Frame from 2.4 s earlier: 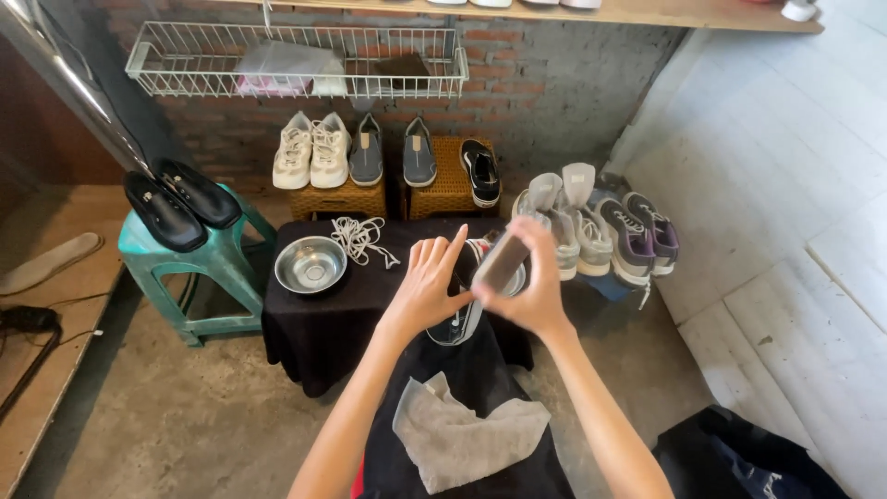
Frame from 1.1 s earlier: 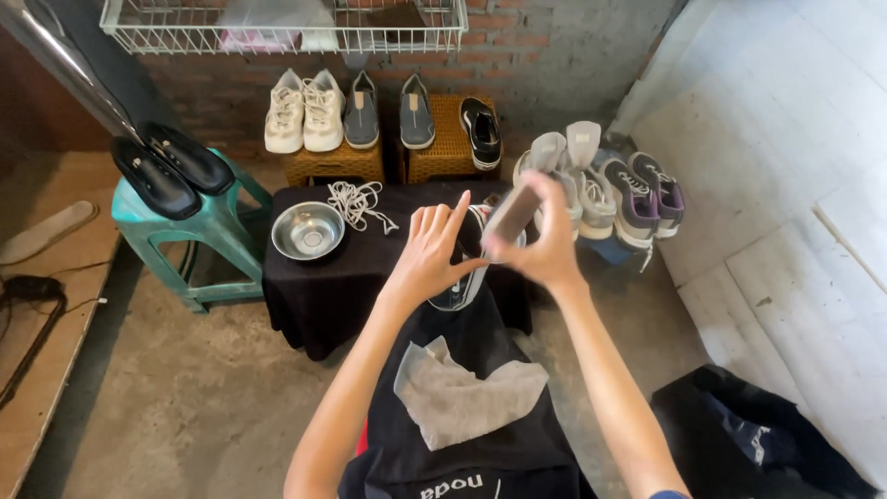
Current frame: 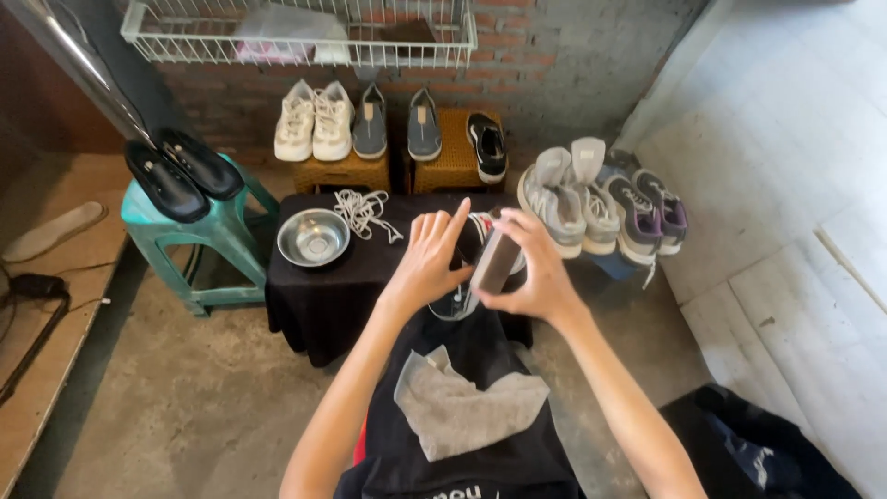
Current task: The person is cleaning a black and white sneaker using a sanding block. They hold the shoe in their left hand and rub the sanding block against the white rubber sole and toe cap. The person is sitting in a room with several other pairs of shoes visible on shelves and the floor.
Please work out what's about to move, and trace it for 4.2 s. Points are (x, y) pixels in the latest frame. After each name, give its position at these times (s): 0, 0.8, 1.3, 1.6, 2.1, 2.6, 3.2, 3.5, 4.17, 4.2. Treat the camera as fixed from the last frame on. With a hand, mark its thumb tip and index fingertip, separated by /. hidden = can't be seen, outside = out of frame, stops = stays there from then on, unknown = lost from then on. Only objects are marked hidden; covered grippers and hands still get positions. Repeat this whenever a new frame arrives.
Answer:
brown sanding block: (496, 261) (504, 255) (518, 228) (513, 235) (512, 234) (494, 259) (500, 259) (495, 266) (501, 255) (508, 242)
right hand: (468, 295)/(495, 223) (470, 290)/(507, 217) (488, 252)/(527, 187) (480, 258)/(519, 192) (481, 267)/(515, 193) (469, 294)/(489, 217) (471, 292)/(496, 220) (471, 299)/(488, 225) (477, 284)/(497, 218) (478, 273)/(504, 206)

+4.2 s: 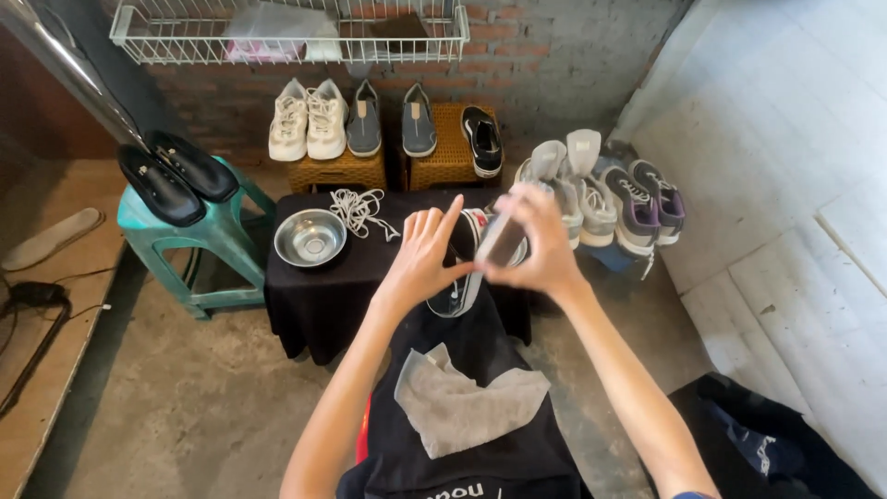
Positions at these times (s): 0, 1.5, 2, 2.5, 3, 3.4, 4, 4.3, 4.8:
brown sanding block: (502, 238) (502, 217) (493, 217) (492, 221) (493, 228) (492, 227) (498, 250) (499, 212) (497, 216)
right hand: (473, 271)/(497, 202) (472, 217)/(518, 189) (466, 213)/(510, 189) (465, 220)/(508, 197) (466, 229)/(507, 206) (463, 229)/(505, 204) (466, 253)/(506, 231) (470, 208)/(511, 187) (467, 216)/(509, 193)

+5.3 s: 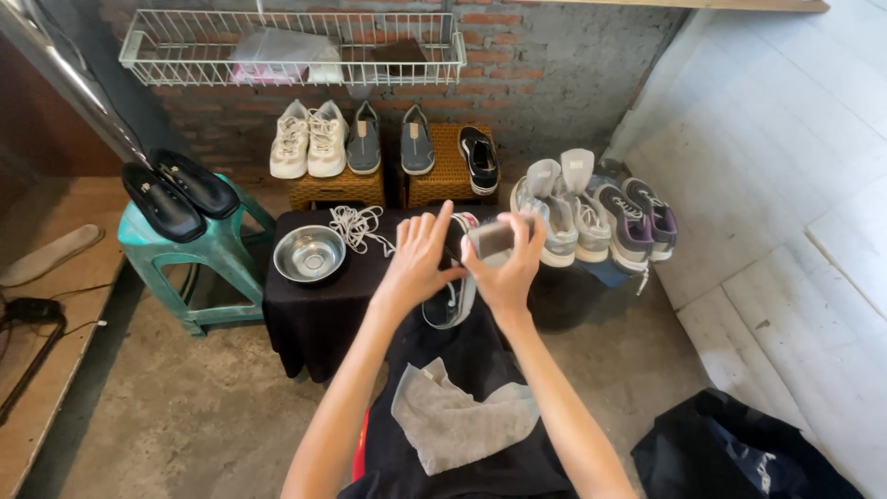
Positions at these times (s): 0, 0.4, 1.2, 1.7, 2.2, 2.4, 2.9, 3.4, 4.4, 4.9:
brown sanding block: (492, 240) (492, 230) (497, 243) (496, 235) (497, 232) (493, 263) (490, 267) (486, 270) (489, 275) (486, 280)
right hand: (464, 237)/(503, 217) (464, 229)/(502, 208) (469, 243)/(507, 222) (468, 233)/(505, 212) (469, 230)/(507, 210) (465, 264)/(500, 244) (461, 266)/(495, 248) (458, 273)/(490, 253) (467, 273)/(495, 259) (463, 283)/(493, 262)

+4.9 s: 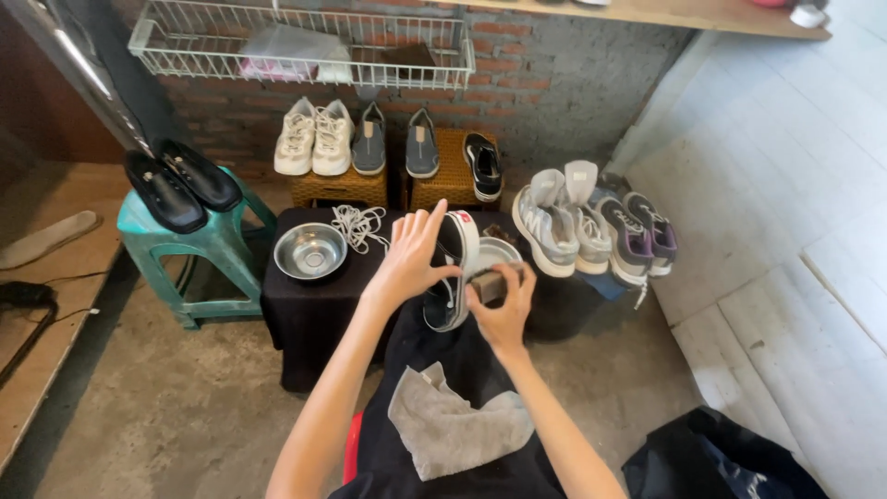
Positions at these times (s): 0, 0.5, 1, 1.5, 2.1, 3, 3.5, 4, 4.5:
brown sanding block: (489, 286) (480, 278) (477, 289) (478, 284) (498, 233) (502, 223) (496, 232) (480, 250) (485, 259)
left hand: (461, 281)/(444, 202) (460, 281)/(443, 204) (457, 277)/(436, 200) (456, 279)/(436, 200) (474, 277)/(458, 214) stops
right hand: (466, 288)/(497, 268) (452, 299)/(475, 254) (450, 306)/(483, 261) (450, 297)/(480, 258) (470, 257)/(498, 196) (476, 242)/(501, 186) (467, 253)/(495, 187) (455, 285)/(459, 216) (467, 284)/(467, 225)

